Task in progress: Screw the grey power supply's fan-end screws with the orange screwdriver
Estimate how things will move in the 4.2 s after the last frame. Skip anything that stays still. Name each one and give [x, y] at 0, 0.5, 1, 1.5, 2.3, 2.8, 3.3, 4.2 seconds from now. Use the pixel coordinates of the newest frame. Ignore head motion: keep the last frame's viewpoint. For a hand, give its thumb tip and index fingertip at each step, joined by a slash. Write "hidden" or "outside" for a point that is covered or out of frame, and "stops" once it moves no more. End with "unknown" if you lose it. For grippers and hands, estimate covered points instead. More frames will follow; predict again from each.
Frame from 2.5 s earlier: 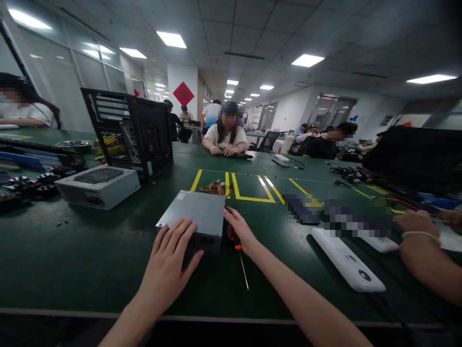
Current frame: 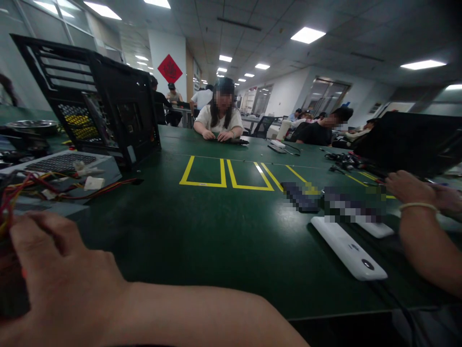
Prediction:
grey power supply with coloured cables: hidden hidden [142, 258] [244, 215] [225, 184] stops
orange and black screwdriver: hidden hidden [216, 300] [288, 237] [259, 209] [257, 213] [258, 214] [259, 218]

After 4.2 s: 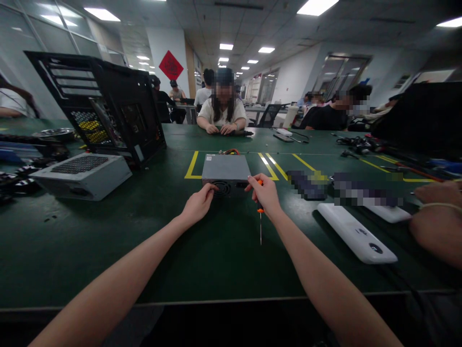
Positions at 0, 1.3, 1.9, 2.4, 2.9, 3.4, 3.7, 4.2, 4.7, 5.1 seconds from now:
orange and black screwdriver: [260, 205] [248, 198] [243, 200] [236, 201] [228, 212] [219, 223] [218, 223] [224, 223] [238, 224] [242, 221]
left hand: [213, 192]/[217, 190] [222, 186]/[232, 188] [217, 216]/[219, 213] [212, 191]/[212, 198] [200, 180]/[201, 186] [199, 181]/[202, 187] [200, 182]/[203, 188] [207, 188]/[207, 192] [234, 183]/[233, 188] [227, 183]/[234, 188]
right hand: [248, 176]/[250, 183] [249, 187]/[248, 181] [243, 190]/[246, 177] [238, 203]/[239, 202] [221, 217]/[223, 215] [210, 219]/[213, 232] [211, 218]/[213, 231] [217, 216]/[215, 227] [235, 212]/[231, 221] [239, 212]/[234, 220]

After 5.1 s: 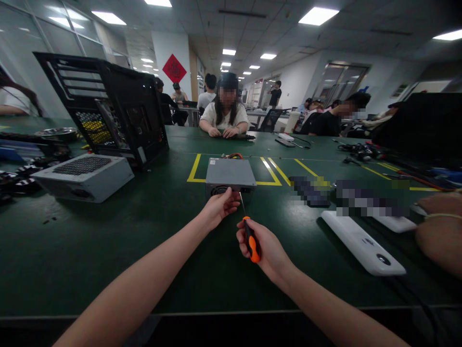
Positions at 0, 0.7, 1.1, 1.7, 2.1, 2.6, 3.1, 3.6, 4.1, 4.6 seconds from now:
orange and black screwdriver: [248, 228] [247, 226] [247, 226] [249, 223] [250, 224] [251, 222] [254, 219] [261, 205] [261, 191] [254, 209]
left hand: [232, 188]/[239, 193] [227, 190]/[238, 194] [228, 191]/[239, 192] [228, 191]/[236, 193] [227, 190]/[232, 192] [230, 192]/[236, 193] [230, 192]/[235, 192] [225, 189]/[228, 186] [224, 193]/[230, 188] [225, 194]/[231, 189]
right hand: [245, 219]/[239, 227] [245, 217]/[239, 224] [246, 218]/[239, 224] [249, 217]/[243, 220] [249, 218]/[250, 221] [251, 219]/[253, 221] [251, 217]/[256, 214] [263, 208]/[267, 202] [263, 193]/[268, 187] [254, 211]/[254, 207]

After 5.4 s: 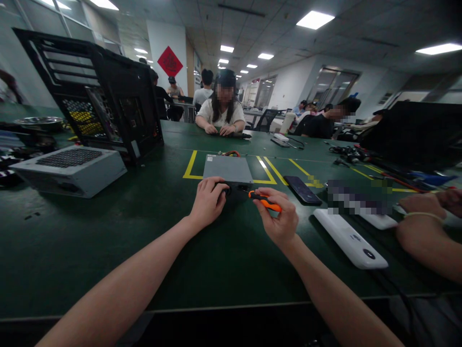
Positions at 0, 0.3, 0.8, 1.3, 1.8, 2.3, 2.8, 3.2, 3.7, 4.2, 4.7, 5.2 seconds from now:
orange and black screwdriver: [256, 197] [251, 202] [254, 200] [254, 201] [251, 205] [250, 203] [253, 201] [255, 201] [254, 201] [254, 202] [251, 206] [251, 208]
right hand: [255, 204]/[266, 200] [250, 210]/[252, 208] [254, 208]/[255, 202] [255, 211]/[256, 205] [249, 215]/[250, 213] [251, 216]/[248, 211] [253, 214]/[252, 210] [256, 211]/[257, 205] [254, 213]/[250, 208] [255, 212]/[254, 209] [251, 218]/[252, 215] [251, 219]/[254, 216]

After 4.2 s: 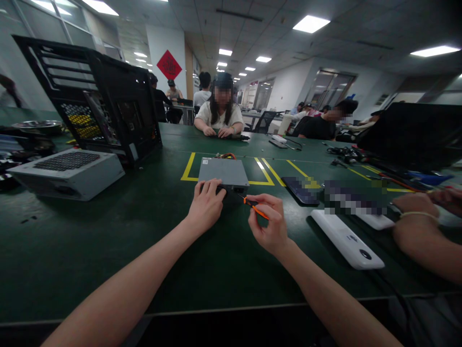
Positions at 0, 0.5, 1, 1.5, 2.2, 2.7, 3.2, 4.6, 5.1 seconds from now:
orange and black screwdriver: [250, 203] [247, 208] [247, 209] [246, 214] [246, 213] [246, 214] [247, 213] [250, 201] [250, 202]
right hand: [251, 214]/[250, 210] [247, 220]/[247, 217] [247, 221]/[249, 217] [240, 230]/[244, 228] [241, 229]/[244, 227] [239, 229]/[241, 225] [239, 229]/[243, 219] [254, 212]/[254, 202] [253, 212]/[254, 202]

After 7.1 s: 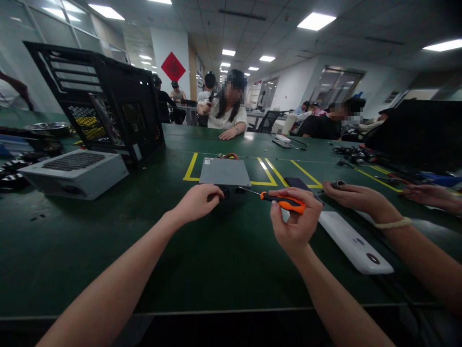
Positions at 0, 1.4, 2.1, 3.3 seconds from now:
orange and black screwdriver: [271, 198] [264, 212] [258, 214] [250, 234]
left hand: [217, 197]/[223, 198] [230, 202]/[236, 202] [232, 202]/[232, 199] [233, 203]/[235, 203]
right hand: [272, 204]/[288, 192] [269, 216]/[282, 204] [260, 222]/[271, 214] [250, 242]/[248, 246]

